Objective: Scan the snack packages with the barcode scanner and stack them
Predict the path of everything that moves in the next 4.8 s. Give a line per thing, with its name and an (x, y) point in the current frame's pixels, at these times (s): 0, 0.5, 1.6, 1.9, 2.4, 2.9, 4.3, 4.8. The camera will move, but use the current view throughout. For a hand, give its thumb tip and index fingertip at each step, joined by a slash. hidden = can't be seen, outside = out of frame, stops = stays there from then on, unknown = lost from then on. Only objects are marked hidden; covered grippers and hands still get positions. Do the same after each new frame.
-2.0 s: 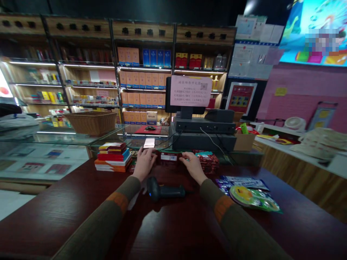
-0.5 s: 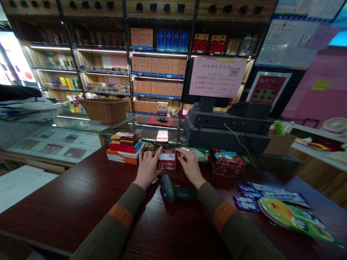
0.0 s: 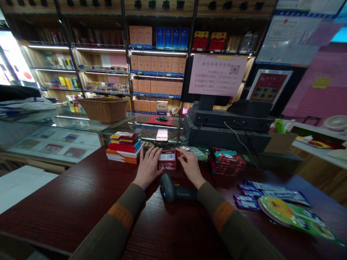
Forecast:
black handheld barcode scanner: (175, 191) (175, 191) (179, 181) (179, 182) (176, 192) stops
left hand: (162, 166)/(162, 149) (158, 166)/(159, 150) (156, 167)/(157, 150) (156, 167)/(157, 150) (155, 166)/(156, 150) (157, 166)/(158, 151) (161, 165)/(154, 147) (152, 160)/(155, 159)
right hand: (180, 157)/(176, 149) (185, 175)/(181, 166) (187, 190)/(182, 177) (187, 192)/(182, 176) (186, 203)/(178, 182) (186, 167)/(183, 163) (181, 158)/(181, 159) (183, 157)/(181, 157)

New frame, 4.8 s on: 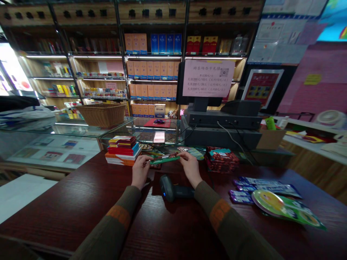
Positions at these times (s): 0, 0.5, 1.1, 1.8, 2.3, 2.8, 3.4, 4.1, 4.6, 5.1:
green and red snack package: (164, 160) (162, 158) (154, 155) (154, 161) (155, 163) (155, 162) (156, 161) (146, 159) stops
left hand: (150, 161)/(152, 160) (149, 159)/(150, 158) (145, 162)/(145, 148) (147, 169)/(147, 152) (145, 168)/(149, 154) (145, 169)/(148, 155) (145, 169)/(148, 155) (159, 163)/(164, 153) (180, 161)/(185, 150) (206, 163)/(207, 149)
right hand: (179, 157)/(177, 157) (176, 158)/(173, 156) (161, 156)/(159, 154) (158, 153)/(154, 158) unknown

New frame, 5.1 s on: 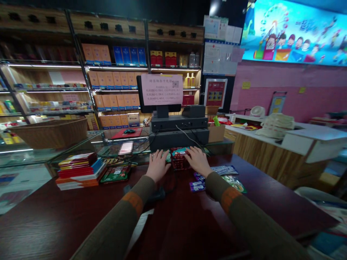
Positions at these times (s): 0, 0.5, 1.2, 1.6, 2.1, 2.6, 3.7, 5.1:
red and teal snack package: (179, 154) (182, 153) (180, 154) (175, 153) (161, 157) (144, 166) (137, 171) (134, 171)
left hand: (168, 164)/(168, 151) (180, 160)/(175, 150) (176, 165)/(175, 152) (167, 163)/(169, 152) (149, 166)/(153, 154) (130, 173)/(134, 165) (126, 172)/(119, 160) (123, 182)/(122, 164)
right hand: (186, 155)/(186, 149) (189, 153)/(189, 149) (187, 160)/(185, 150) (183, 161)/(180, 150) (167, 163)/(164, 154) (151, 170)/(146, 164) (142, 165)/(145, 166) (140, 169)/(143, 160)

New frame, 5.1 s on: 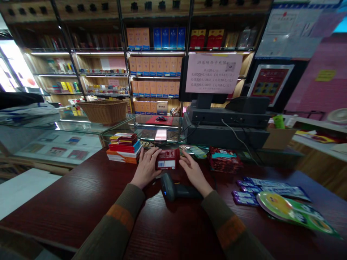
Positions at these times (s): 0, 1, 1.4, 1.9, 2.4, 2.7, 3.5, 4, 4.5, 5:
left hand: (160, 167)/(161, 150) (153, 169)/(155, 152) (155, 168)/(155, 151) (155, 167)/(155, 150) (153, 167)/(154, 150) (153, 167)/(154, 150) (160, 168)/(162, 151) (162, 168)/(162, 151) (160, 162)/(162, 148) (155, 159)/(160, 158)
right hand: (180, 160)/(180, 151) (183, 197)/(178, 184) (182, 198)/(175, 183) (182, 198)/(176, 185) (183, 202)/(177, 182) (182, 203)/(178, 182) (177, 164)/(177, 159) (178, 163)/(179, 163) (182, 159)/(183, 160) (184, 159)/(182, 156)

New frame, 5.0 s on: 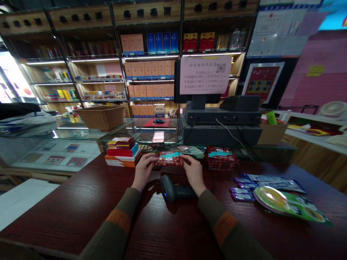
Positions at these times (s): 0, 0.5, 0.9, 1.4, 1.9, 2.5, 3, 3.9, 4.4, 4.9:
red and teal snack package: (169, 158) (159, 157) (151, 157) (149, 159) (151, 159) (151, 159) (150, 159) (153, 157) stops
left hand: (153, 162)/(158, 160) (144, 162)/(149, 158) (135, 164)/(142, 155) (139, 167)/(143, 155) (140, 170)/(145, 157) (139, 167)/(144, 158) (141, 169)/(146, 166) (141, 167)/(147, 162) (154, 161)/(160, 155) (179, 155)/(186, 149)
right hand: (181, 160)/(179, 156) (177, 160)/(170, 153) (162, 154)/(159, 157) (156, 153)/(155, 158) (156, 154)/(153, 158) (157, 156)/(153, 159) (158, 165)/(155, 167) (163, 162)/(160, 163) (182, 158)/(178, 157) (212, 153)/(207, 152)

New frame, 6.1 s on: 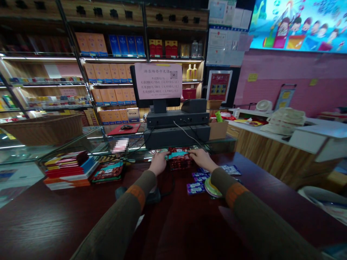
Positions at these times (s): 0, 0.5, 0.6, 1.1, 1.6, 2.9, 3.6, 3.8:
red and teal snack package: (178, 155) (178, 155) (178, 156) (164, 153) (144, 157) (128, 169) stops
left hand: (163, 159)/(170, 153) (164, 160)/(171, 155) (164, 160)/(172, 155) (149, 160)/(156, 154) (132, 166)/(137, 159) (119, 171)/(119, 170) (126, 181)/(121, 159) (126, 180)/(120, 159)
right hand: (191, 154)/(187, 152) (191, 155)/(186, 154) (191, 156)/(186, 153) (184, 161)/(174, 152) (159, 164)/(156, 155) (140, 164)/(143, 167) (141, 161)/(143, 165) (139, 160)/(142, 165)

